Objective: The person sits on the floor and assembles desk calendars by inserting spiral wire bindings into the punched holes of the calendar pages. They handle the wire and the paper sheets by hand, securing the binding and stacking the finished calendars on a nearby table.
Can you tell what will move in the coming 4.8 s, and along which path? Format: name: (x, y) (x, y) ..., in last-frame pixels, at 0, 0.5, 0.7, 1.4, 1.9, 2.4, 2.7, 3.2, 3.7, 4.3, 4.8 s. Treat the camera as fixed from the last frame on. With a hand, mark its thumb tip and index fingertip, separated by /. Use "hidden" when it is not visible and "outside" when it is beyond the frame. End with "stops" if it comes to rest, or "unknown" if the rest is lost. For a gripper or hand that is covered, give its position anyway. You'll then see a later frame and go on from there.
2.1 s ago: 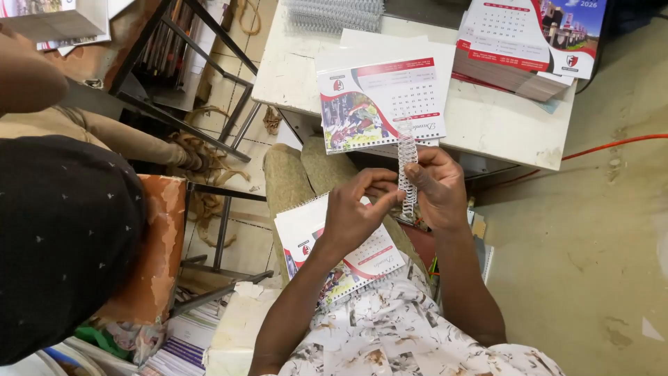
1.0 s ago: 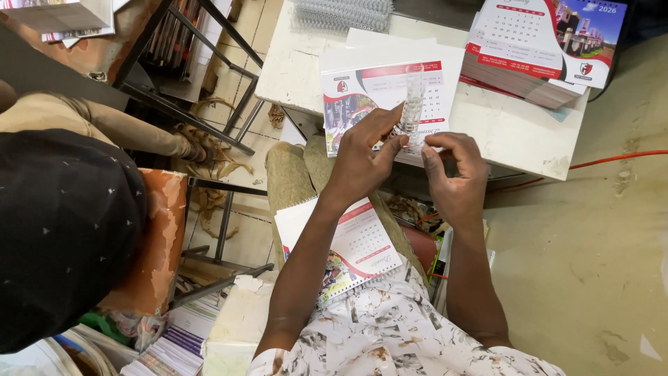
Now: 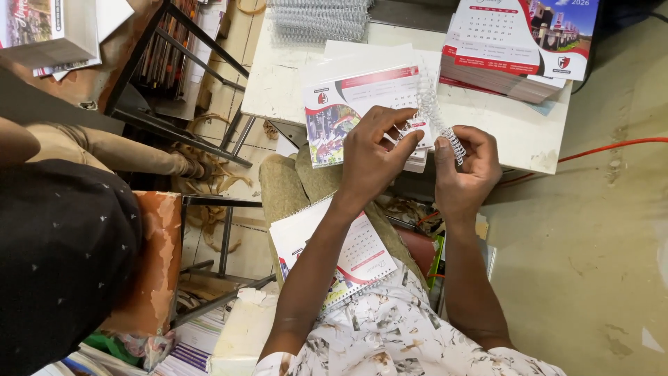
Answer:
white wire binding: (420, 117) (436, 149) (434, 155) (453, 121) (446, 130) (444, 138) (438, 134) (429, 134) (440, 136) (422, 100) (424, 97)
white wire binding: (434, 117) (450, 121) (452, 118) (458, 116) (453, 130) (451, 125) (444, 134) (442, 126) (449, 138) (425, 86) (429, 86)
white wire binding: (434, 117) (450, 121) (452, 118) (458, 116) (453, 130) (451, 125) (444, 134) (442, 126) (449, 138) (425, 86) (429, 86)
left hand: (422, 133)/(413, 112) (448, 140)/(428, 132) (451, 140)/(432, 132) (459, 132)/(458, 137) (446, 142)/(438, 126) (439, 140)/(438, 121) (443, 149)/(432, 129) (435, 139)/(428, 118) (434, 147)/(434, 128) (419, 125)/(410, 103) (423, 154)/(410, 101)
right hand: (450, 143)/(461, 132) (464, 152)/(465, 135) (454, 149)/(458, 133) (445, 153)/(454, 130) (460, 150)/(452, 135) (449, 152)/(454, 136) (450, 151)/(457, 138) (436, 164)/(437, 144) (433, 155)/(432, 146) (441, 152)/(441, 153) (436, 157)/(439, 144)

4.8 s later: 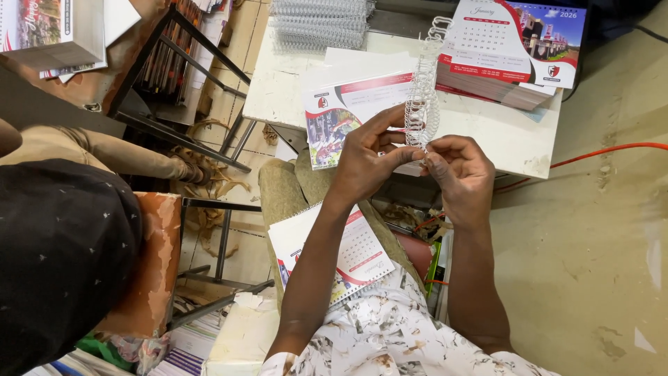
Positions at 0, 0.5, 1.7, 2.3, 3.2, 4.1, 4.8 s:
white wire binding: (420, 99) (422, 103) (420, 97) (415, 133) (471, 75) (421, 105) (420, 158)
white wire binding: (425, 89) (431, 87) (425, 87) (469, 124) (529, 73) (472, 128) (465, 137)
white wire binding: (425, 89) (431, 87) (424, 87) (469, 124) (534, 72) (493, 117) (485, 112)
left hand: (420, 154)/(407, 103) (420, 150)/(405, 106) (405, 139)/(411, 105) (397, 150)/(429, 111) (486, 76)/(476, 72) (437, 98)/(452, 98) (328, 155)/(315, 160)
right hand: (431, 157)/(435, 145) (434, 158)/(438, 141) (442, 154)/(434, 140) (449, 145)/(444, 126) (526, 78)/(527, 65) (463, 133)/(468, 118) (418, 178)/(402, 166)

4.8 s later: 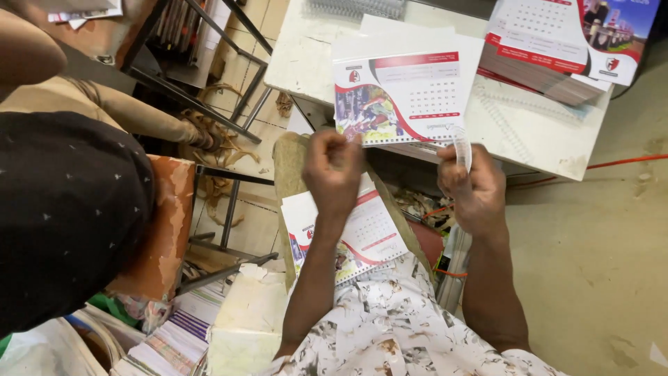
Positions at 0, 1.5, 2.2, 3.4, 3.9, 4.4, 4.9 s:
white wire binding: (461, 149) (414, 305) (414, 305) (493, 205) (444, 187) (421, 189) (424, 187)
desk calendar with white backing: (398, 94) (438, 56) (448, 45) (423, 107) stops
left hand: (360, 137)/(346, 142) (394, 72)/(379, 56) (398, 91)/(385, 64) (377, 147)/(379, 153) (376, 147)/(383, 149) (379, 146)/(384, 149) (384, 157)/(388, 147)
right hand: (459, 172)/(439, 156) (481, 74)/(491, 43) (490, 69)/(498, 39) (438, 224)/(414, 212) (397, 178)/(392, 171) (379, 168)/(375, 165) (381, 167)/(381, 163)

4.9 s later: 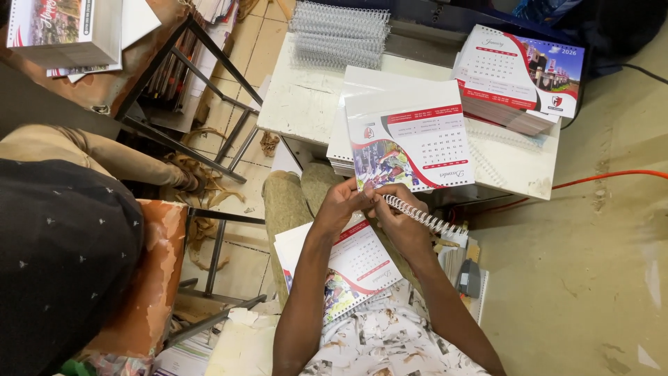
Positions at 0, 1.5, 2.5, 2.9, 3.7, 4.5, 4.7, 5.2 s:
white wire binding: (417, 214) (419, 191) (413, 200) (413, 202) (414, 202) (416, 202) (404, 224) (352, 309)
desk calendar with white backing: (409, 141) (409, 136) (411, 148) (410, 150) (413, 151) (409, 150) (408, 162) (337, 264)
left hand: (377, 189)/(379, 180) (380, 194)/(375, 203) (374, 193)/(370, 207) (374, 194)/(370, 208) (382, 194)/(375, 212) (380, 194)/(372, 196) (369, 213)/(366, 211) (312, 286)/(289, 260)
right hand: (375, 198)/(375, 195) (382, 190)/(383, 203) (419, 196)/(416, 213) (457, 194)/(452, 200) (464, 189)/(457, 214) (421, 192)/(417, 220) (434, 202)/(427, 191) (371, 275)/(382, 249)

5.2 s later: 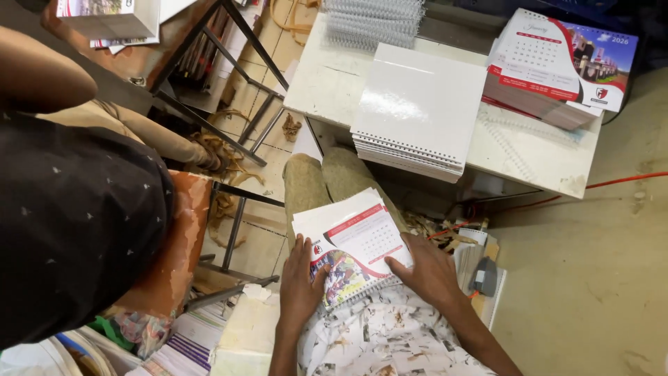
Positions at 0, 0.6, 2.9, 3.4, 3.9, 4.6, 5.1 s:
set of printed calendar pages: (564, 60) (564, 60) (586, 58) (495, 81) (466, 90) (439, 128) (422, 152)
white punched backing board: (420, 104) (420, 104) (420, 104) (420, 104) (420, 104) (418, 135) (423, 134)
left hand: (328, 266)/(307, 239) (374, 204)/(373, 188) (519, 19)/(553, 17) (441, 83)/(423, 49) (415, 93)/(411, 78) (379, 182)/(399, 159) (372, 171)/(370, 162)
right hand: (387, 259)/(400, 235) (467, 235)/(462, 217) (652, 76)/(593, 57) (540, 81)/(539, 60) (494, 107)/(507, 85) (529, 123)/(514, 116) (430, 200)/(436, 186)

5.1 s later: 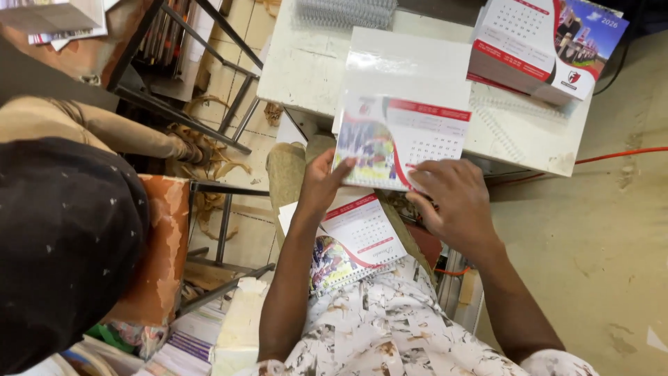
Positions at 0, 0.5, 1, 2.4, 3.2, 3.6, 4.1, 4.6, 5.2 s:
white wire binding: (498, 132) (498, 132) (498, 132) (498, 132) (520, 96) (554, 90) (570, 107) (564, 119) (462, 146)
white wire binding: (519, 109) (519, 109) (519, 109) (519, 109) (536, 104) (583, 107) (651, 143) (605, 181) (526, 125)
set of printed calendar pages: (402, 144) (422, 133) (427, 96) (384, 132) (405, 116) stops
white punched backing board: (403, 123) (423, 97) (433, 78) (381, 120) (402, 105) stops
left hand: (352, 166)/(351, 154) (365, 146)/(356, 129) (380, 107)/(370, 89) (337, 173)/(343, 175) (353, 157)/(374, 181) (488, 181)/(487, 158) (563, 123)/(573, 113) (554, 128)/(537, 128) (466, 116)/(485, 120)
right hand: (414, 193)/(419, 178) (467, 142)/(472, 126) (465, 98)/(477, 70) (522, 107)/(518, 96) (530, 104)/(530, 91) (558, 103)/(552, 90) (592, 125)/(595, 100) (580, 128)/(571, 111) (496, 126)/(496, 108)

